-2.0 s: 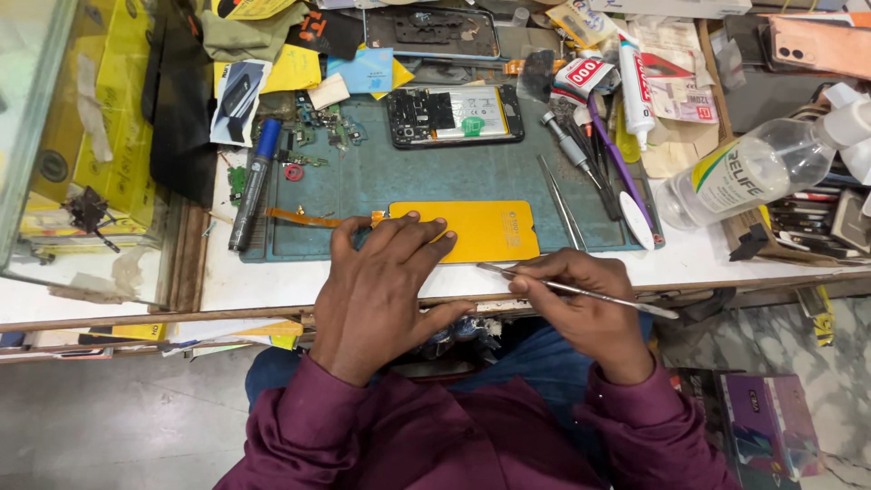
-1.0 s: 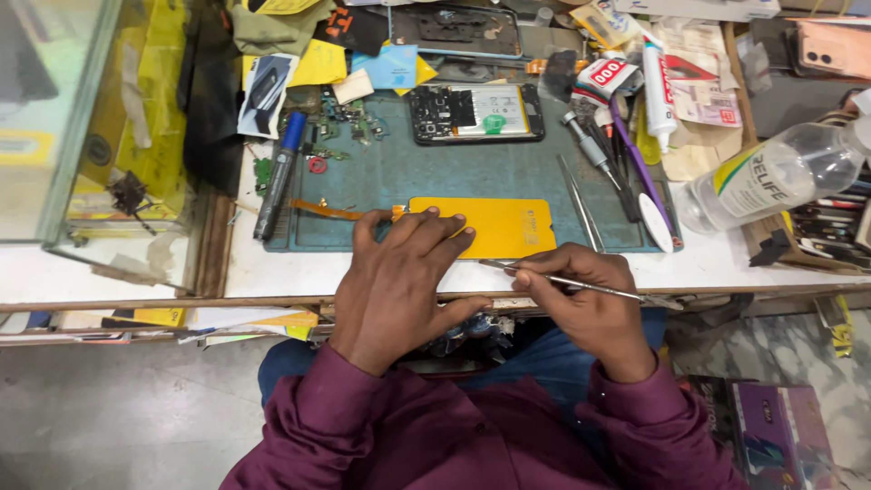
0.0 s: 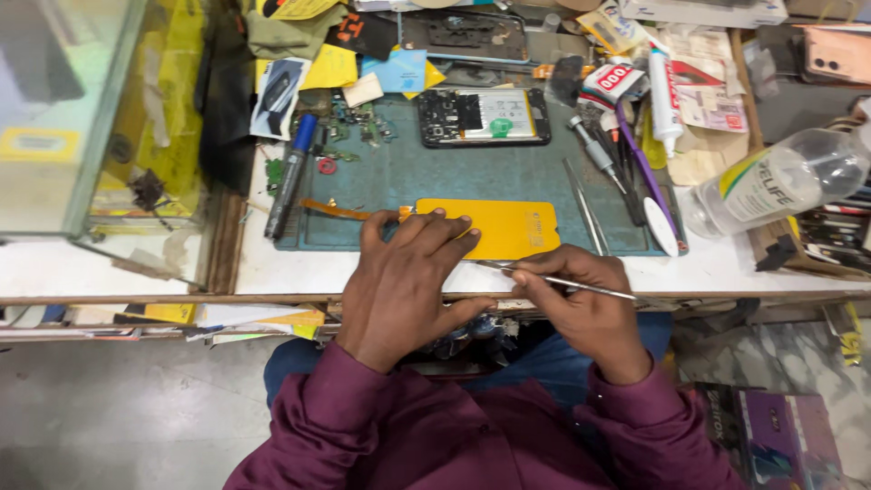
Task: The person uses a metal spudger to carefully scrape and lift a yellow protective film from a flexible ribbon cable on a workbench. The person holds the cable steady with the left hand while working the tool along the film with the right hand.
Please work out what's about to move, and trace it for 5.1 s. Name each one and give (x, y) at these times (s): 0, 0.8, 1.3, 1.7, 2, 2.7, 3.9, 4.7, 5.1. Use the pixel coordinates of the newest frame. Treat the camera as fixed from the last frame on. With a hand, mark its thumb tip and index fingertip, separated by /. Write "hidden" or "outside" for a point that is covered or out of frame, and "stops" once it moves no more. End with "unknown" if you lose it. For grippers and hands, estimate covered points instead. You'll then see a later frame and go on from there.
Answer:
metal spudger: (572, 283) (574, 284) (541, 288) (530, 287) (522, 285) (522, 289) (558, 286) (523, 286) (581, 284)
left hand: (486, 307)/(470, 235) (426, 324)/(423, 228) (420, 318)/(420, 231) (417, 318)/(419, 232) (416, 318)/(416, 231) stops
right hand: (524, 277)/(526, 271) (519, 280)/(520, 271) (486, 281)/(492, 275) (476, 283)/(482, 277) (470, 282)/(473, 276) (467, 284)/(472, 280) (502, 279)/(506, 276) (472, 283)/(475, 280) (535, 276)/(539, 277)

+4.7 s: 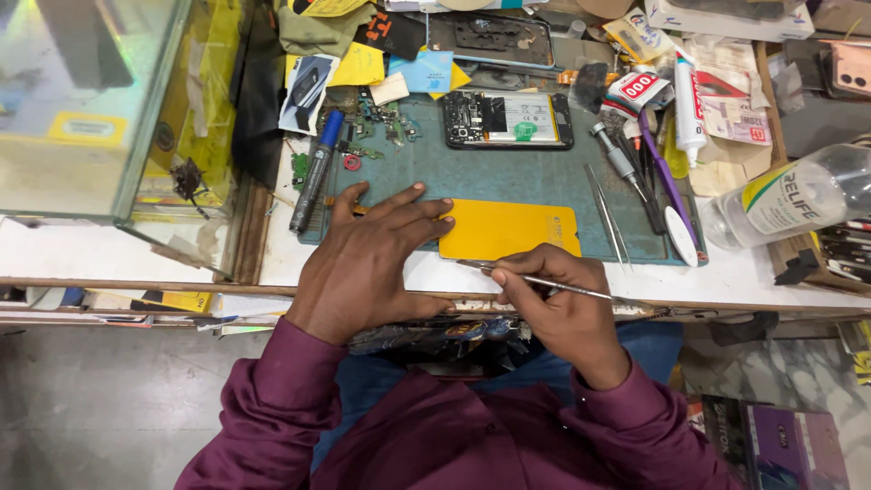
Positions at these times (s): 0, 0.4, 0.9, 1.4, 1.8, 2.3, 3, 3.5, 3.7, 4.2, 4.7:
metal spudger: (553, 283) (610, 284) (619, 285) (653, 287) (645, 286) (668, 291) (672, 289) (656, 285) (659, 285) (664, 286) (673, 280)
right hand: (502, 278)/(505, 275) (563, 275)/(567, 276) (575, 273)/(578, 274) (595, 274)/(599, 273) (586, 274)/(589, 272) (610, 275)/(616, 278) (609, 275)/(616, 275) (602, 274)/(606, 272) (603, 274)/(606, 272) (603, 272)/(610, 274) (613, 265)/(624, 268)

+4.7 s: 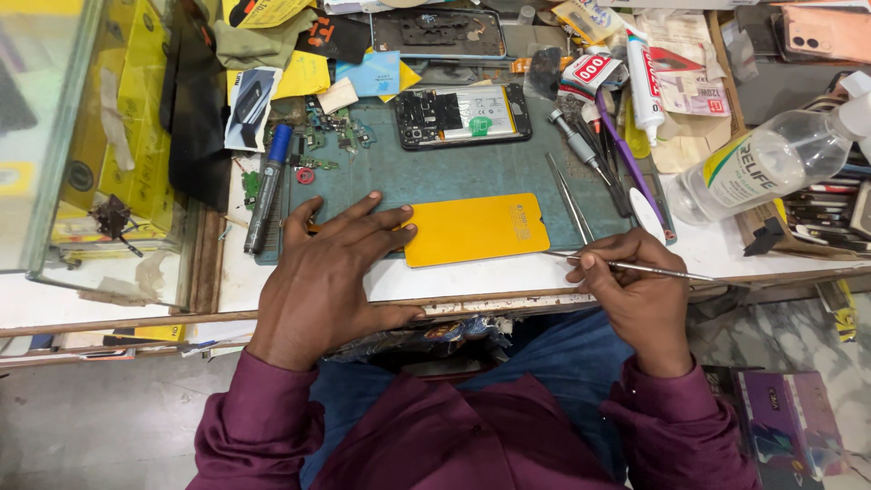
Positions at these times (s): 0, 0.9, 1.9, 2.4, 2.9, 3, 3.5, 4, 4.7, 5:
metal spudger: (646, 268) (623, 289) (588, 339) (521, 360) (502, 360) (546, 348) (561, 319) (563, 276) (568, 278) (566, 283)
left hand: (416, 320)/(406, 236) (425, 272)/(409, 240) (423, 271)/(406, 231) stops
right hand: (585, 257)/(596, 260) (563, 272)/(574, 273) (566, 319)/(572, 304) (500, 350)/(501, 336) (485, 359)/(485, 343) (514, 330)/(512, 316) (535, 316)/(531, 294) (512, 269)/(516, 262) stops

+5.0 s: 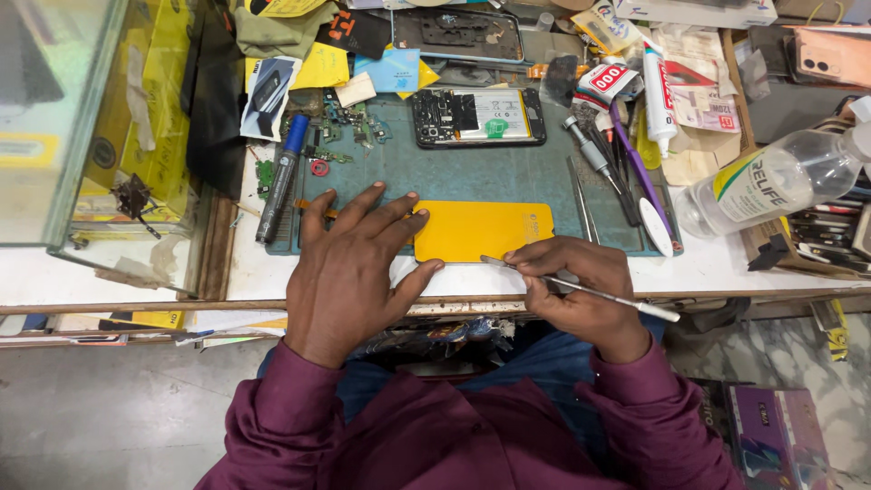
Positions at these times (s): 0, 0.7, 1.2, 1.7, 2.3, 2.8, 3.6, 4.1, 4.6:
metal spudger: (578, 287) (553, 304) (555, 301) (570, 304) (566, 308) (569, 306) (574, 305) (560, 300) (595, 277)
right hand: (520, 276)/(530, 270) (516, 290)/(525, 283) (519, 290)/(525, 281) (518, 286)/(524, 278) (523, 291)/(528, 286) (525, 292)/(532, 287) (526, 293)/(531, 286) (522, 291)/(526, 284) (543, 272)/(553, 265)

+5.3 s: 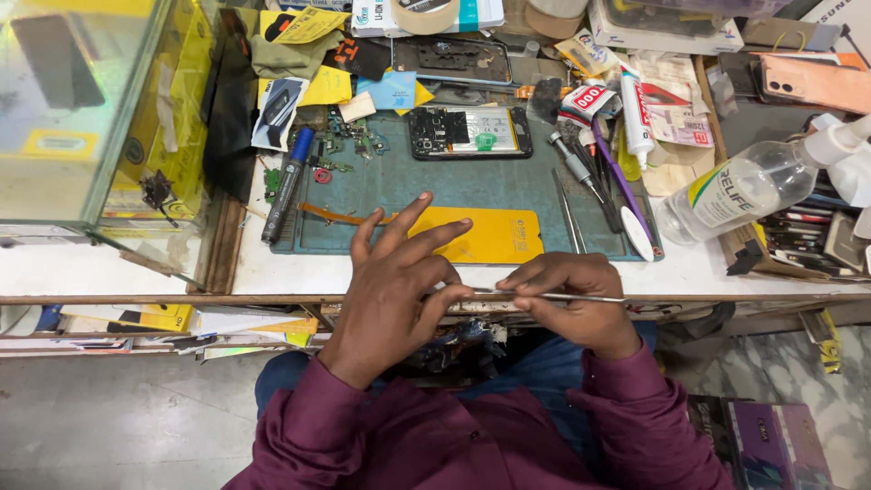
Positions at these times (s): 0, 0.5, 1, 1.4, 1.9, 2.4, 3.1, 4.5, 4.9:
metal spudger: (555, 295) (567, 270) (552, 267) (555, 282) (545, 285) (539, 290) (542, 292) (543, 284) (541, 282)
left hand: (465, 291)/(447, 290) (439, 264)/(417, 246) (433, 253)/(414, 231) (433, 256)/(414, 231) (435, 256)/(413, 233) (435, 256)/(414, 232) (435, 256)/(414, 232) (445, 255)/(399, 199) (441, 257)/(401, 211)
right hand: (525, 299)/(531, 292) (520, 254)/(514, 246) (504, 261)/(509, 254) (502, 270)/(511, 266) (501, 275)/(510, 268) (500, 277)/(506, 268) (501, 278)/(508, 269) (502, 267)/(505, 258) (500, 266)/(501, 253)

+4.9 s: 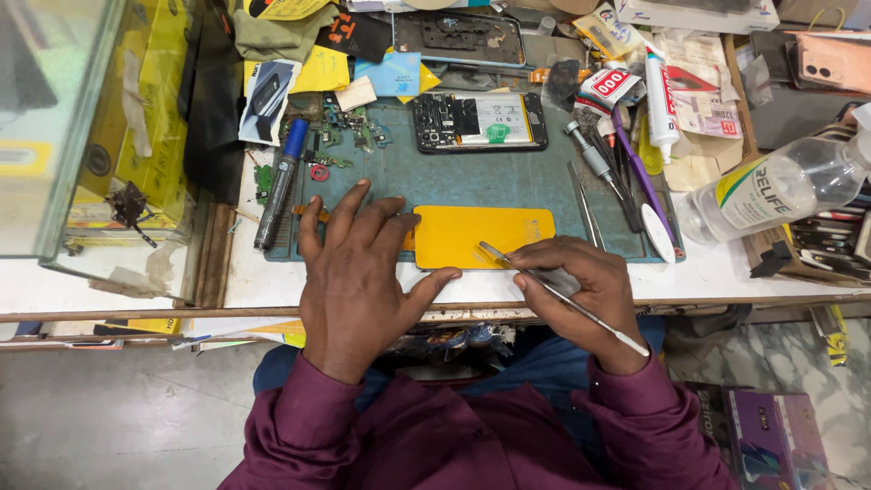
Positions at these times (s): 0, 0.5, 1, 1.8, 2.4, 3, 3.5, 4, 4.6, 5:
metal spudger: (563, 298) (584, 294) (555, 302) (554, 302) (560, 305) (562, 302) (563, 304) (575, 307) (565, 301) (575, 306)
right hand: (519, 279)/(519, 265) (535, 272)/(540, 258) (509, 282)/(511, 269) (510, 284)/(512, 272) (513, 287)/(519, 276) (518, 286)/(521, 275) (517, 286)/(524, 276) (518, 290)/(530, 280) stops

